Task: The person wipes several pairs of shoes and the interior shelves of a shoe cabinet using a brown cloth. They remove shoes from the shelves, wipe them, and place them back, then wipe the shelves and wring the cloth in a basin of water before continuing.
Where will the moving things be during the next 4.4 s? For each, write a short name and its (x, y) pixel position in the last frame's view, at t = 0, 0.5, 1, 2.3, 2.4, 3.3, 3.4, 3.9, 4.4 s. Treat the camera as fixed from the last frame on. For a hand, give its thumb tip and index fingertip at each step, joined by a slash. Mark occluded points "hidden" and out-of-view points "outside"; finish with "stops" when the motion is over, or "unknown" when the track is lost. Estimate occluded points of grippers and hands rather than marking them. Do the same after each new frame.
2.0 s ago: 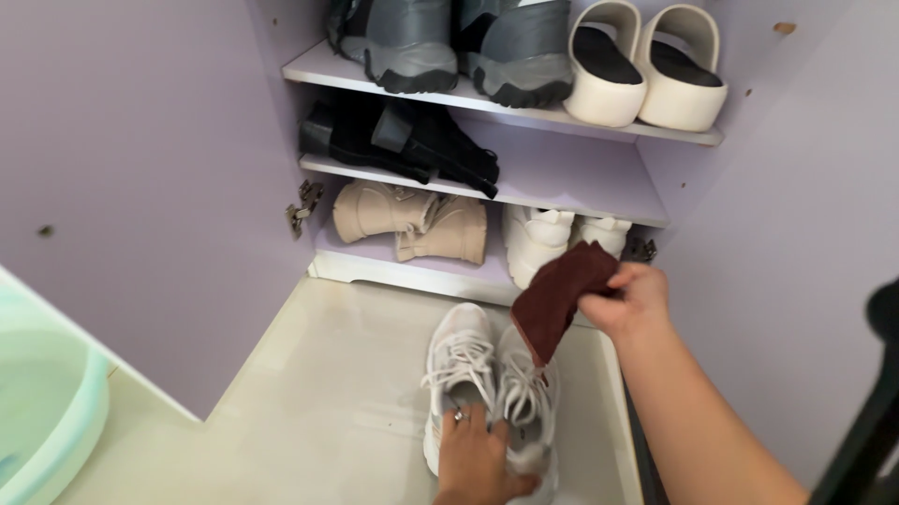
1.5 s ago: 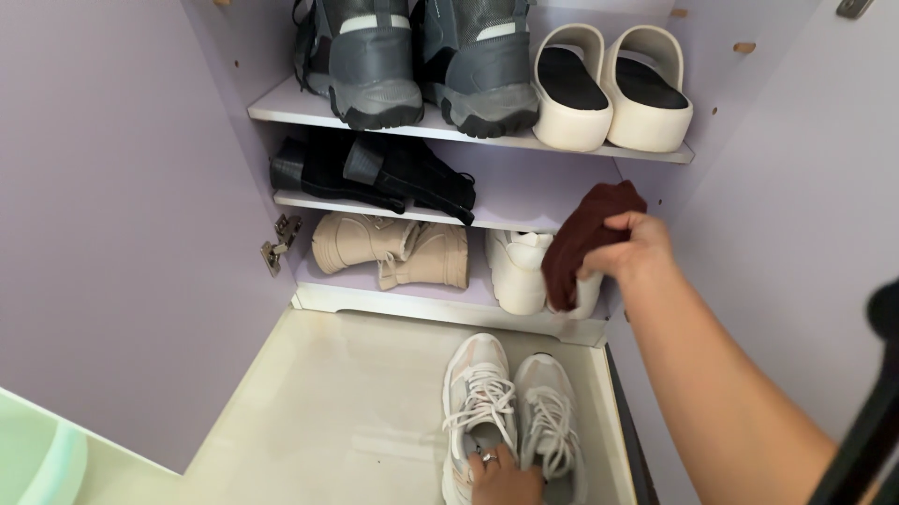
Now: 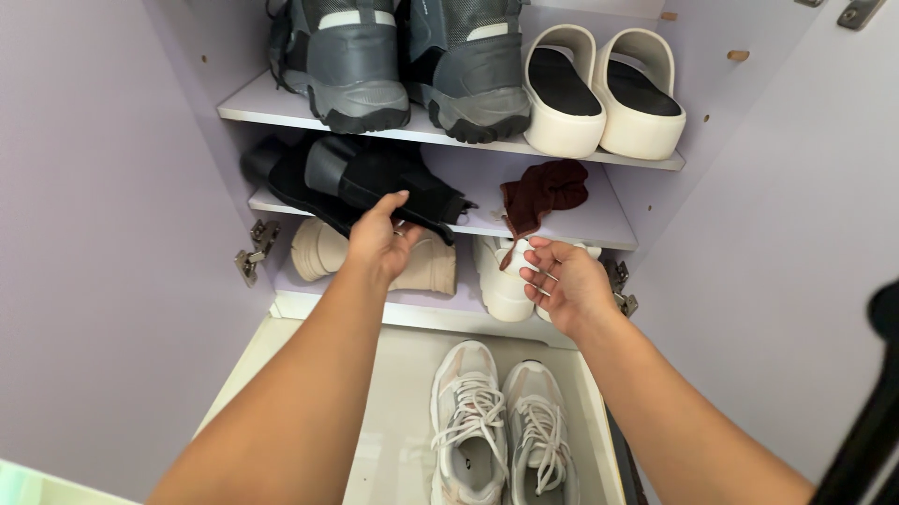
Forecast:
black ankle boot: (385, 180) (425, 248) (383, 356) (400, 408) stops
left hand: (403, 194)/(404, 192) (396, 300)/(405, 279) (365, 441)/(393, 410) (330, 402)/(343, 423) (324, 358)/(337, 377) (351, 146)/(355, 163) (347, 139)/(349, 151) (331, 83)/(316, 115) (324, 68)/(292, 108)
right hand: (544, 253)/(534, 242) (533, 254)/(525, 245) (449, 315)/(440, 318) (456, 313)/(436, 313) (457, 302)/(439, 303) (533, 185)/(512, 184) (540, 181)/(520, 180) (545, 173)/(527, 167) (544, 177)/(526, 171)

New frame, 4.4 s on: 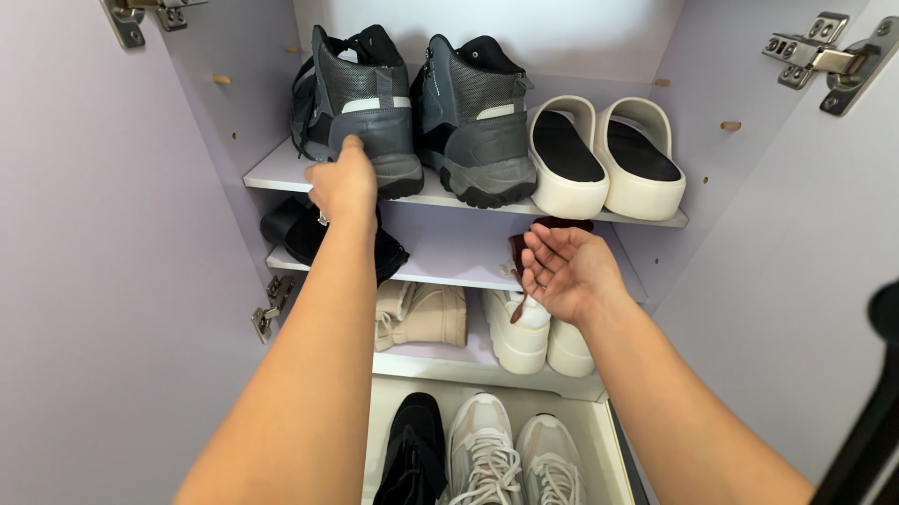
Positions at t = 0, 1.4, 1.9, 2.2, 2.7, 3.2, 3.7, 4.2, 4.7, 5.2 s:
brown cloth: (531, 241) (531, 241) (531, 241) (531, 241) (559, 239) (499, 291) (526, 287) (524, 302) (507, 271) (587, 234)
black ankle boot: (306, 236) (329, 332) (352, 447) (337, 469) (360, 470) stops
left hand: (351, 141)/(320, 174) (280, 360)/(299, 346) (312, 463)/(340, 425) outside/(292, 496) outside/(271, 465) (407, 298)/(420, 314) (484, 243)/(485, 249) (474, 265)/(473, 266) (397, 279)/(367, 262) (397, 280)/(364, 268)
right hand: (554, 235)/(537, 229) (504, 293)/(485, 288) (498, 334)/(479, 332) (512, 297)/(497, 296) (520, 262)/(554, 227) (533, 227)/(519, 228) (559, 237)/(529, 232) (529, 280)/(527, 275) (483, 241)/(495, 232) (563, 211)/(576, 224)

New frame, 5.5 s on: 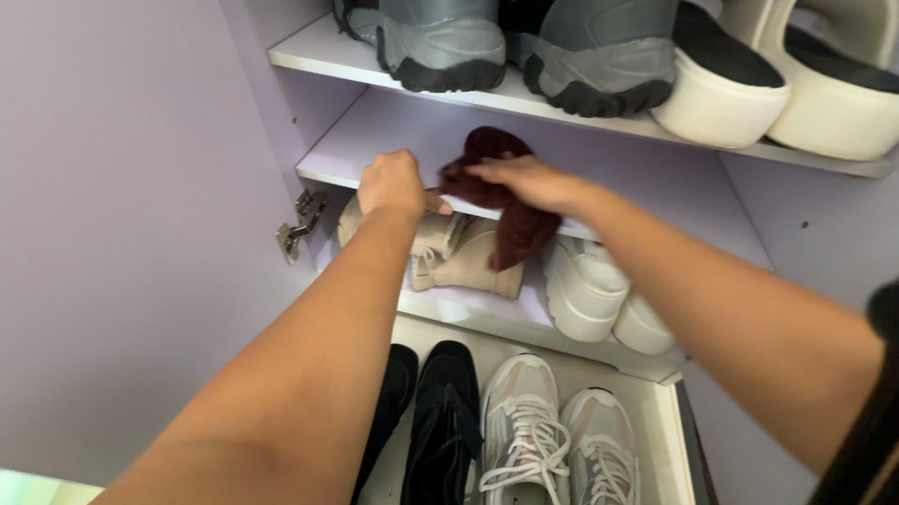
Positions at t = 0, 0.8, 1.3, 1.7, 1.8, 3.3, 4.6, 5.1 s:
brown cloth: (503, 189) (491, 130) (611, 177) (504, 168) (432, 168) (463, 161) (676, 162) (389, 129)
left hand: (445, 213)/(411, 184) (444, 212)/(407, 187) (434, 210)/(412, 186) (369, 200)/(347, 186) (362, 200)/(340, 175) (360, 202)/(351, 181) (366, 209)/(350, 190) (357, 195)/(355, 181)
right hand: (502, 171)/(486, 169) (446, 123)/(482, 101) (577, 179)/(600, 161) (463, 186)/(491, 169) (429, 182)/(435, 159) (499, 128)/(478, 137) (619, 167)/(663, 150) (361, 162)/(369, 139)

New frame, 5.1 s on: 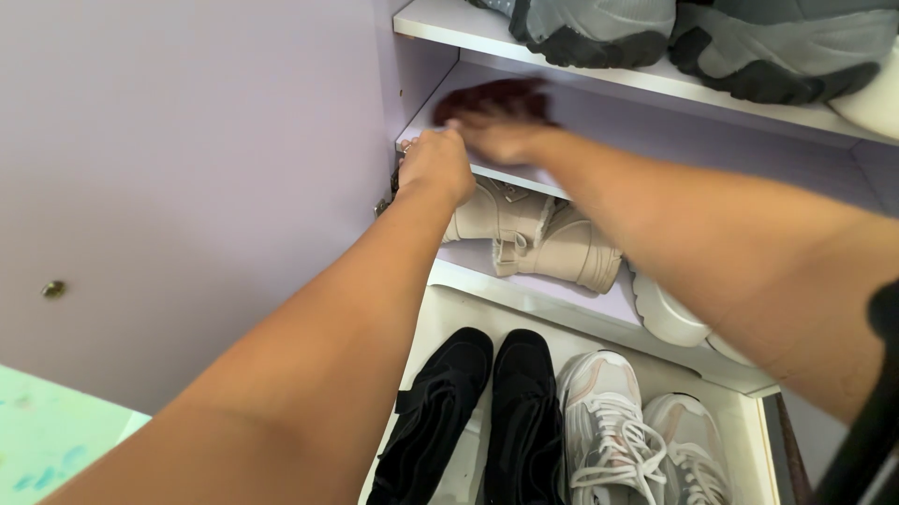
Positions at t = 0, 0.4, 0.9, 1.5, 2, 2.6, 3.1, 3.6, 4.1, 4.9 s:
brown cloth: (492, 105) (621, 163) (720, 211) (748, 181) (703, 146) (533, 81) (546, 124) (654, 167) (784, 209) (679, 135)
left hand: (448, 173)/(445, 158) (468, 184)/(456, 166) (480, 196)/(461, 159) (465, 196)/(457, 160) (459, 185)/(451, 146) (469, 186)/(471, 162) (470, 194)/(461, 143) (488, 197)/(488, 148) (487, 190)/(474, 163) (477, 184)/(478, 156)
right hand: (452, 138)/(457, 115) (621, 185)/(622, 175) (679, 215)/(666, 202) (700, 181)/(708, 166) (686, 166)/(691, 145) (506, 100)/(509, 84) (538, 156)/(544, 138) (599, 190)/(596, 163) (748, 211)/(763, 205) (619, 129)/(655, 112)

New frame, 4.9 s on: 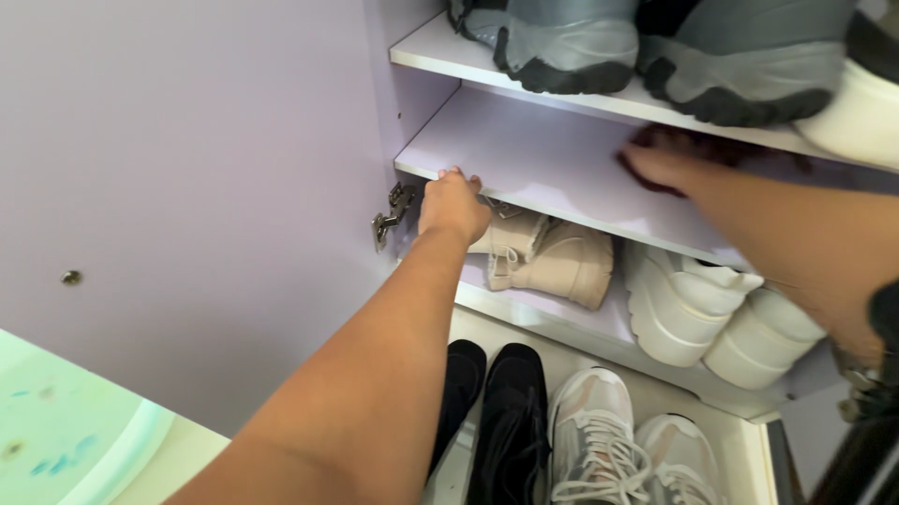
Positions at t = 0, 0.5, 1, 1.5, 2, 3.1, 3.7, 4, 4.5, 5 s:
brown cloth: (677, 151) (572, 164) (596, 195) (788, 225) (701, 200) (504, 158) (522, 176) (464, 237) outside (25, 439)
mint green plastic basin: (63, 432) (63, 432) (63, 432) (63, 432) (63, 432) (63, 432) (63, 432) (63, 432) outside outside
left hand: (475, 206)/(476, 180) (480, 207)/(474, 175) (484, 219)/(478, 182) (486, 225)/(484, 182) (490, 206)/(486, 196) (471, 227)/(470, 191) (382, 289)/(387, 269) (224, 348)/(223, 351) (72, 439)/(98, 447) outside
right hand: (617, 148)/(653, 130) (551, 188)/(565, 159) (581, 212)/(594, 199) (720, 225)/(754, 211) (694, 198)/(695, 194) (482, 185)/(482, 157) (524, 216)/(522, 190) (473, 238)/(471, 194) outside outside/(2, 416)

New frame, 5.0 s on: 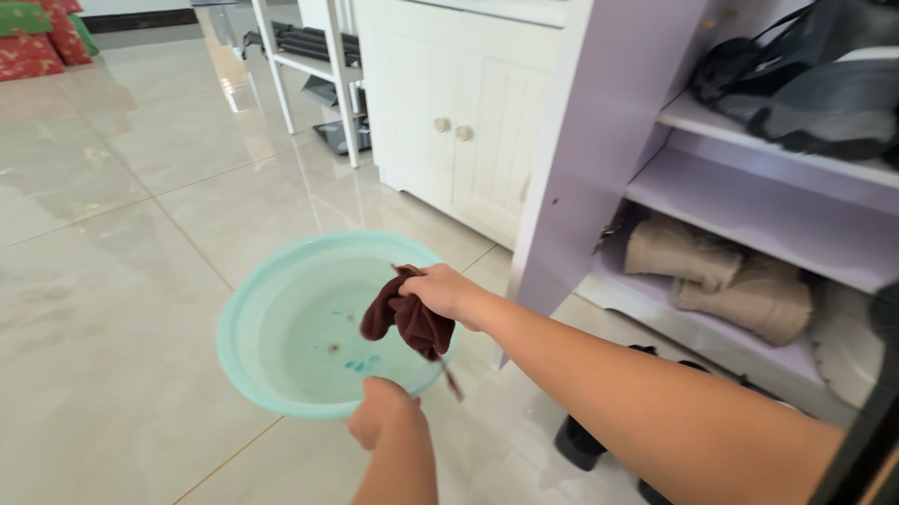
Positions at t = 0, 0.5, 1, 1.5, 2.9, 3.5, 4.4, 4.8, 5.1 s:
brown cloth: (412, 314) (403, 345) (429, 414) (414, 346) (385, 353) (405, 339) (432, 382) (396, 321) (416, 330)
mint green plastic basin: (337, 325) (360, 345) stops
left hand: (375, 389)/(382, 396) (367, 414)/(330, 467) (385, 349)/(378, 353) (380, 332)/(395, 354) (340, 347)/(333, 361) (396, 339)/(392, 349) (411, 350)/(355, 378) (383, 327)/(395, 329) (396, 326)/(391, 336)
right hand: (406, 291)/(395, 298) (400, 409)/(402, 344) (390, 416)/(394, 404) (401, 315)/(399, 332) (411, 340)/(431, 319) (384, 329)/(391, 319) (418, 365)/(432, 352) (377, 303)/(388, 290) (396, 319)/(410, 326)

